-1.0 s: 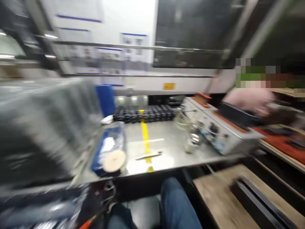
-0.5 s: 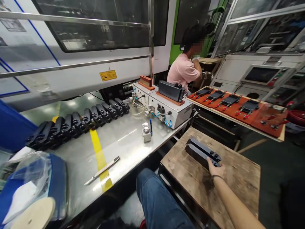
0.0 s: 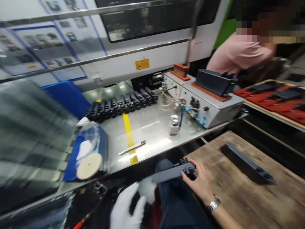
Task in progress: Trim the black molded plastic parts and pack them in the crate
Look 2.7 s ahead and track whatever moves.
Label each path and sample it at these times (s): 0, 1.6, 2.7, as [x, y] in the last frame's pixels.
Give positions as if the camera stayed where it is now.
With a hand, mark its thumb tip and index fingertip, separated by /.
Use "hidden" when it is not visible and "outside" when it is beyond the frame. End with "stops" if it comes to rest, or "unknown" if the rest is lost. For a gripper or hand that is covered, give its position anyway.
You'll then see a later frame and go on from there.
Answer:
black molded plastic part: [173, 173] [105, 227] outside
silver utility knife: [132, 148] [120, 214] outside
left hand: [143, 199]/[139, 186] [91, 223]/[107, 203] outside
right hand: [182, 169]/[187, 162] [137, 203]/[125, 204] outside

